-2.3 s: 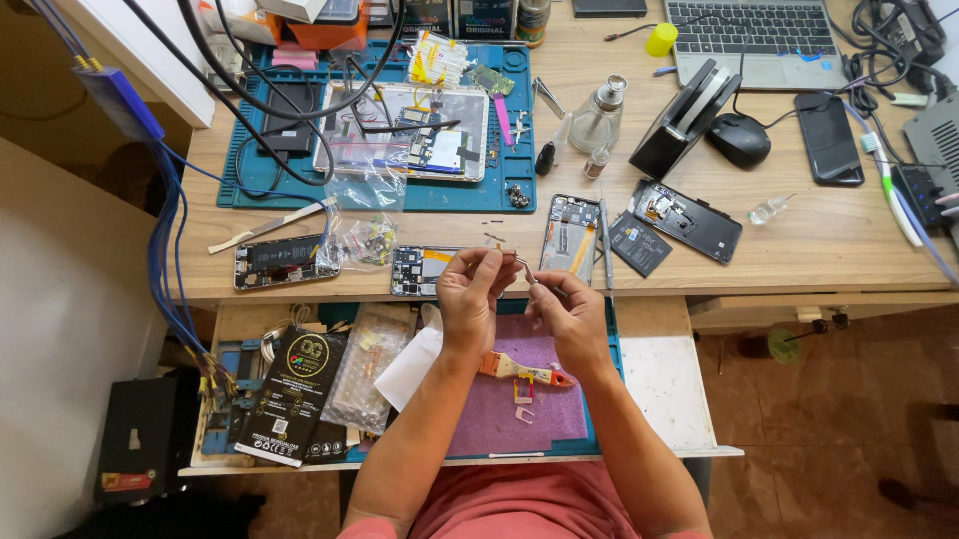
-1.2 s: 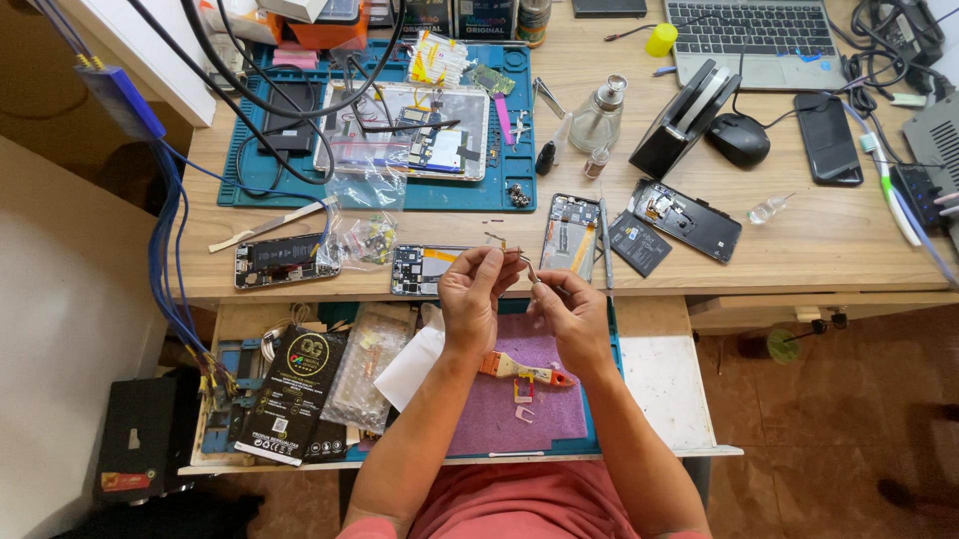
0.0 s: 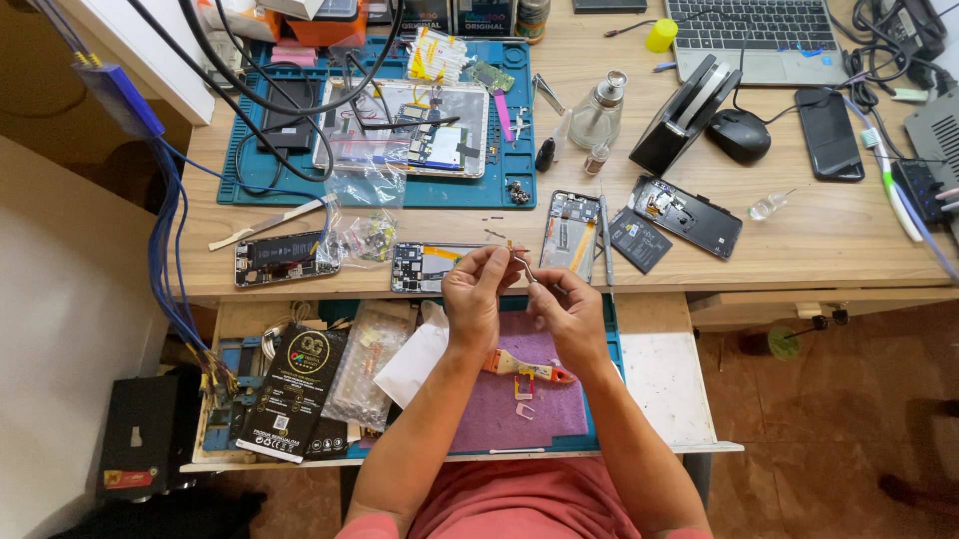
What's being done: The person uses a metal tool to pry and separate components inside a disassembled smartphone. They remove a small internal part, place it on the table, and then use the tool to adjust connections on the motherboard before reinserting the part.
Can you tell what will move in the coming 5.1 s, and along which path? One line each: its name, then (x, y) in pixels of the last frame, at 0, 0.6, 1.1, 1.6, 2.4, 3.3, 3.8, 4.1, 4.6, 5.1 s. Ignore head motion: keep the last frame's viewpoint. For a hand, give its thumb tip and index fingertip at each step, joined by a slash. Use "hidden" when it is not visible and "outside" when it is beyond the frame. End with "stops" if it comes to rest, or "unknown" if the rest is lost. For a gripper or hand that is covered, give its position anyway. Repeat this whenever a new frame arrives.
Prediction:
metal tweezers: (530, 277) (584, 261) (599, 256) (593, 259) (574, 274) stops
small thin flex cable: (511, 249) (539, 273) (548, 260) (536, 260) (539, 264) (545, 275) stops
left hand: (505, 252)/(510, 246) (535, 273)/(535, 270) (517, 255)/(534, 269) (535, 266)/(540, 262) (538, 271)/(540, 263) (541, 281)/(546, 268) stops
right hand: (532, 287)/(527, 277) (556, 277)/(557, 259) (561, 264)/(577, 236) (562, 268)/(585, 241) (582, 279)/(573, 268) (577, 287)/(569, 278) stops

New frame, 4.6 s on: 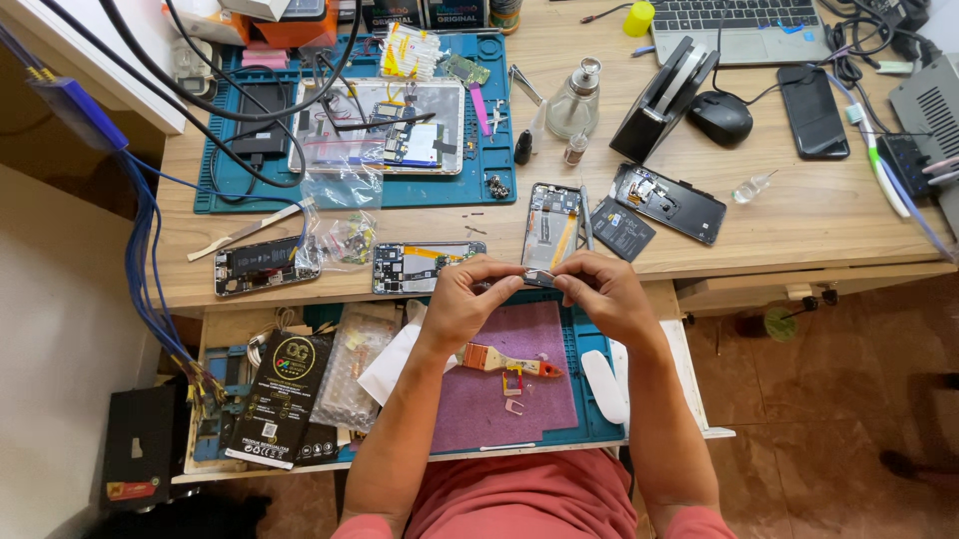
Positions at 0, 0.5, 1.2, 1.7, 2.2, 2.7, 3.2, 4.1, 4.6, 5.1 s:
metal tweezers: (551, 275) (553, 275) (508, 329) (530, 335) stops
small thin flex cable: (527, 269) (523, 267) (421, 236) (504, 281) (513, 287) (520, 268) (532, 267) hidden hidden hidden
phone frame with orange ribbon: (424, 268) (424, 268) (424, 268) (424, 268) (424, 268) (424, 268) (427, 285) (421, 265) (393, 263) (382, 277)
small green circuit board: hidden hidden (460, 268) (460, 268) (460, 268) (460, 268) (465, 283) (467, 283) (493, 253) (472, 258)
left hand: (520, 279)/(527, 264) (516, 277)/(521, 261) (419, 250)/(407, 222) (499, 294)/(489, 253) (493, 288)/(485, 259) (432, 306)/(429, 308) (443, 288)/(428, 291) (451, 276)/(427, 269) (414, 276)/(398, 264) (386, 279)/(375, 261)
right hand: (559, 278)/(551, 278) (561, 279)/(553, 274) (529, 334)/(523, 332) (527, 291)/(524, 275) (526, 292)/(524, 291) (528, 270)/(525, 270) (536, 275)/(535, 274) (487, 280)/(488, 284) (516, 256)/(518, 259) (494, 250)/(493, 252)

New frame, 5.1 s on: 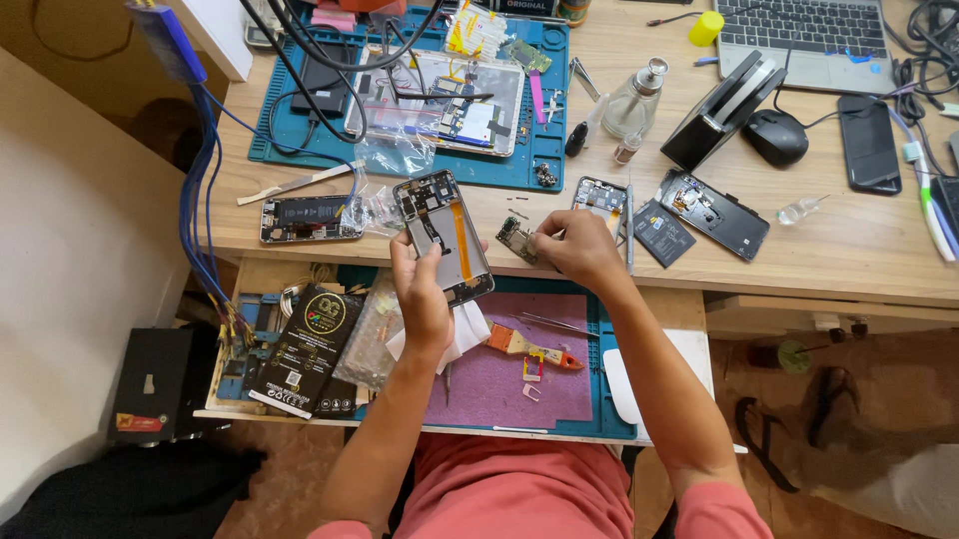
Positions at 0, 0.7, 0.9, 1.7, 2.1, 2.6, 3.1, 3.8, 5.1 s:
phone frame with orange ribbon: (444, 240) (573, 244) (607, 233) (596, 236) (587, 240) (572, 244) (574, 238) (575, 241) (587, 245)
left hand: (437, 247)/(428, 228) (531, 273)/(549, 238) (544, 274)/(550, 221) (554, 261)/(559, 273) (543, 255)/(554, 269) (540, 263)/(550, 266) (539, 286)/(548, 255) (547, 282)/(552, 256) (550, 264)/(554, 256)
right hand: (538, 236)/(536, 238) (578, 263)/(575, 263) (589, 262)/(588, 268) (569, 269)/(566, 269) (563, 263)/(569, 251) (564, 256)/(566, 252) stops

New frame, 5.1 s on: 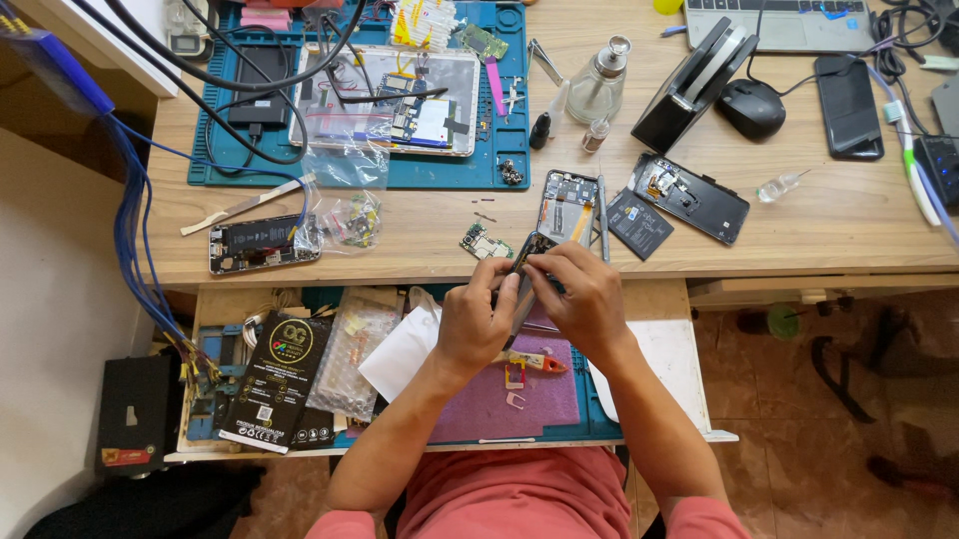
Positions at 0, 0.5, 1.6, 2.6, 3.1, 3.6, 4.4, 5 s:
phone frame with orange ribbon: (524, 287) (523, 290) (529, 312) (527, 318) (525, 320) (523, 323) (523, 325) (510, 315)
left hand: (513, 276)/(517, 265) (507, 275)/(515, 270) (518, 287)/(529, 284) (505, 294)/(524, 289) (510, 291)/(521, 298) (509, 289)/(520, 304) (506, 287)/(524, 299) (500, 284)/(507, 297)

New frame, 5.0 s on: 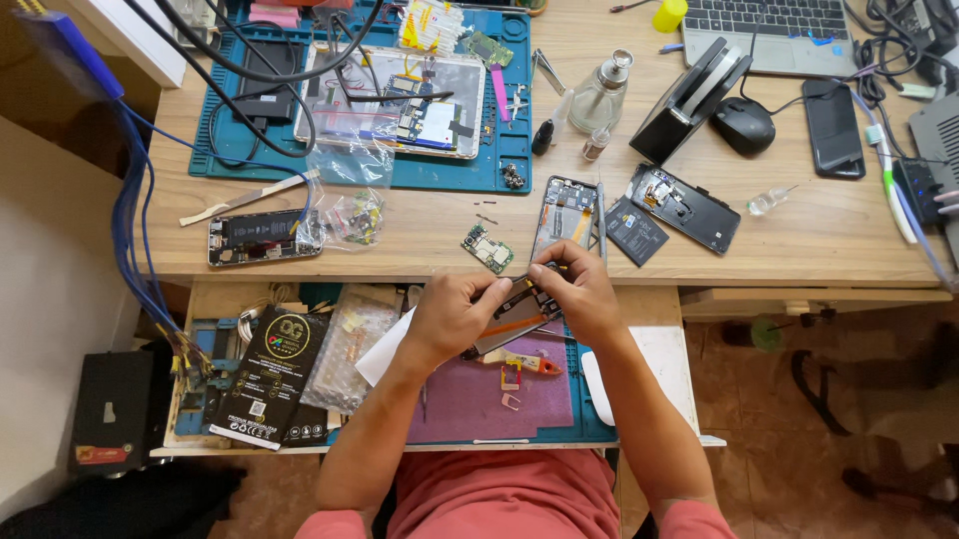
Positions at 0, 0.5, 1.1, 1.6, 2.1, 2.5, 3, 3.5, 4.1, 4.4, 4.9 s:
phone frame with orange ribbon: (512, 313) (463, 314) (456, 316) (492, 327) (497, 328) (491, 324) (481, 321) stops
tiny dark side button strip: (485, 202) (485, 202) hidden hidden hidden (519, 297) (503, 307) (496, 311) stops
left hand: (505, 282)/(511, 295) (456, 285)/(458, 301) (451, 288)/(455, 302) (487, 317)/(482, 324) (494, 318)/(489, 322) (489, 311)/(486, 319) (480, 311)/(473, 317) (481, 311)/(464, 320) (483, 313)/(468, 322) (479, 312)/(466, 321) (481, 309)/(476, 319)
right hand: (534, 267)/(535, 261) (504, 207)/(501, 198) (502, 201)/(498, 203) (527, 290)/(526, 290) (532, 293)/(537, 284) (522, 300)/(519, 280) (519, 308)/(498, 282) (514, 306)/(497, 297) (516, 313)/(500, 315) stops

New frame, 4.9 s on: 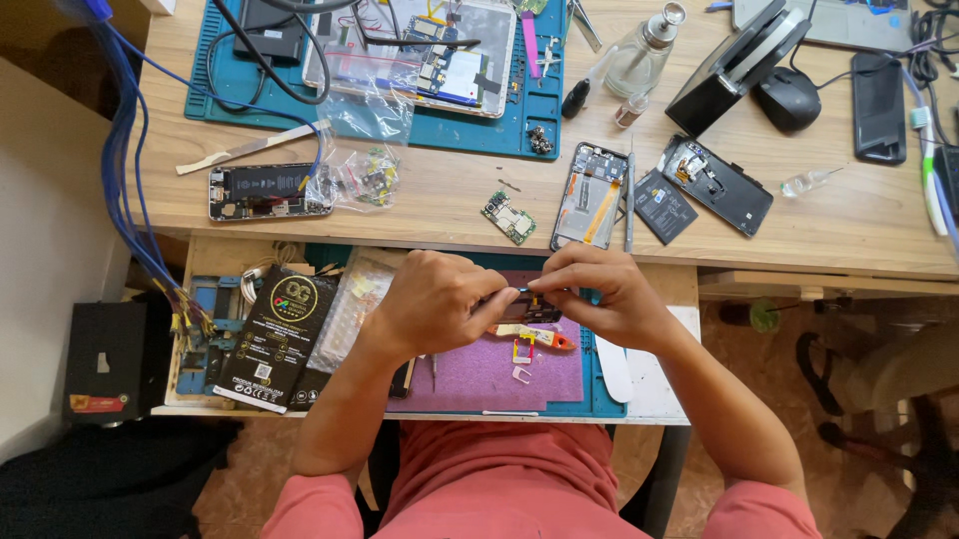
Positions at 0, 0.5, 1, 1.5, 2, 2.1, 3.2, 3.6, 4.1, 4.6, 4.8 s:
phone frame with orange ribbon: (509, 307) (512, 307) (517, 314) (522, 314) (522, 317) (522, 317) (523, 308) (521, 311) (522, 320) stops
left hand: (511, 288)/(503, 297) (512, 292)/(523, 275) (519, 294)/(540, 292) (521, 291)/(546, 288) (525, 292)/(551, 292) (523, 290)/(548, 290) (521, 282)/(526, 282) (520, 282)/(530, 284) (522, 290)/(530, 292) (524, 294)/(534, 296) (524, 292)/(541, 290)
right hand: (545, 293)/(530, 290) (554, 293)/(546, 289) (562, 295)/(552, 289) (566, 295)/(556, 288) (566, 292)/(555, 288) (566, 292)/(554, 287) (573, 282)/(563, 269) (561, 293)/(554, 286) (575, 297)/(558, 289) stops

